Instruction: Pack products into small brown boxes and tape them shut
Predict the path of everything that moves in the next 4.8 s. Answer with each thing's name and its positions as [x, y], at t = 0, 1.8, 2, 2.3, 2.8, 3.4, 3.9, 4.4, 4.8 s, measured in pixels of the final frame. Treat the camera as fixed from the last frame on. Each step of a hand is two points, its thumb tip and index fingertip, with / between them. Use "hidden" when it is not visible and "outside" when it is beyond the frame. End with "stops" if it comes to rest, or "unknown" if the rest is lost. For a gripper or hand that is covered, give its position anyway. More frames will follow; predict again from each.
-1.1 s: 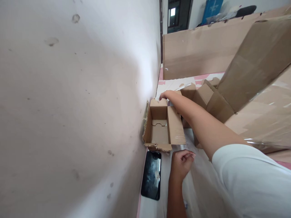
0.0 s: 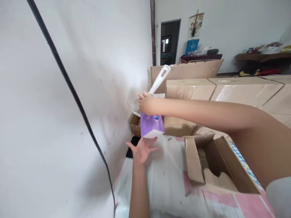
purple soft packet: [152, 124] hidden [148, 215] [187, 179] [224, 165] [245, 186] [223, 203] [209, 197] [210, 200]
white slotted plastic scoop: [146, 97] [154, 151] [163, 149] stops
small brown box with glossy taped flaps: [219, 163] [219, 163] [219, 163] [219, 163] [217, 201] [207, 200] [217, 206] [217, 212] [220, 215]
right hand: [143, 114]/[143, 113] [138, 130]/[139, 127] [140, 133]/[143, 136] [224, 186]/[208, 163] outside/[224, 206] [261, 190]/[246, 167] [221, 189]/[213, 183] [213, 189]/[213, 185] [219, 206]/[221, 194]

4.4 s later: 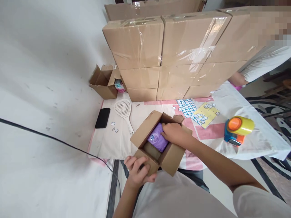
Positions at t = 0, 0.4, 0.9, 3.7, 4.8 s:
small brown box with glossy taped flaps: [159, 144] [161, 145] [160, 144] [169, 133] hidden
left hand: [154, 175]/[148, 167] [148, 166]/[145, 158] [147, 164]/[145, 159] [166, 144]/[166, 132] unknown
right hand: [162, 132]/[164, 130] [163, 141]/[168, 133] [157, 147]/[162, 129] [208, 136]/[192, 129] [234, 132]/[235, 132]

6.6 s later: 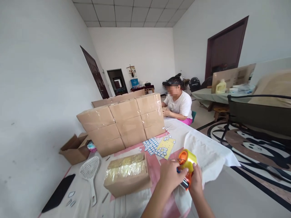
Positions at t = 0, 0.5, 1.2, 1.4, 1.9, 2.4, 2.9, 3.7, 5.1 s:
blue and orange tape dispenser with yellow roll: [186, 167] [185, 172] [176, 167] [173, 182] outside [187, 185] [181, 154] stops
strip of clear tape: hidden hidden [165, 198] [161, 206] [156, 193] [151, 182] [147, 172] [123, 186] [127, 165]
left hand: [187, 172]/[183, 172] [181, 177]/[180, 187] [161, 187]/[159, 196] [157, 197]/[157, 209] [131, 213]/[131, 200] [80, 210]/[77, 207] [111, 178]/[110, 175] [120, 194]/[118, 180] [124, 162]/[123, 161]
right hand: [190, 164]/[187, 164] [189, 172]/[184, 167] [181, 160]/[180, 158] unknown

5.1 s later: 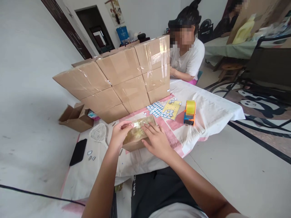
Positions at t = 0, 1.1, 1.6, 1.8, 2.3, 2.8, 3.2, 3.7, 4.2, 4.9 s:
left hand: [134, 124]/[132, 124] [141, 131]/[135, 126] [141, 130]/[132, 119] [141, 129]/[132, 118] [141, 139]/[141, 136] [141, 140]/[144, 131] [142, 142]/[143, 135] [141, 139]/[141, 133] stops
right hand: [144, 139]/[141, 127] [145, 139]/[145, 122] [145, 140]/[145, 122] [145, 140]/[145, 122] [145, 140]/[145, 122] [145, 140]/[144, 124] [144, 141]/[143, 125] [172, 100]/[171, 100] [168, 102]/[169, 100] [170, 108]/[167, 106]

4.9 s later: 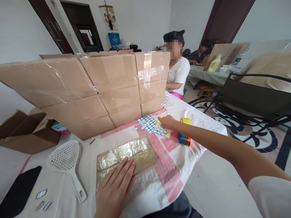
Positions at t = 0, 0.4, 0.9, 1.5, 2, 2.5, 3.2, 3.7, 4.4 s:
small brown box with glossy taped flaps: [127, 161] [126, 161] [128, 160] [132, 162] [132, 166] [132, 163] [133, 162] [133, 162] [132, 159]
small white label sticker: hidden hidden hidden hidden [164, 129] [161, 137] [156, 153] [155, 152] hidden
right hand: [164, 124]/[160, 121] [167, 129]/[165, 129] [169, 132]/[166, 131] [168, 128]/[165, 124] [166, 132]/[162, 129] unknown

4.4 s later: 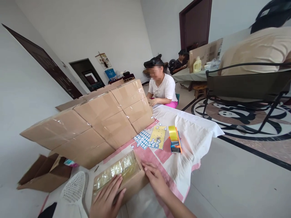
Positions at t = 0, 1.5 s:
left hand: [122, 189]/[122, 178] [114, 195]/[118, 184]
right hand: [145, 167]/[139, 164] [142, 191]/[141, 154]

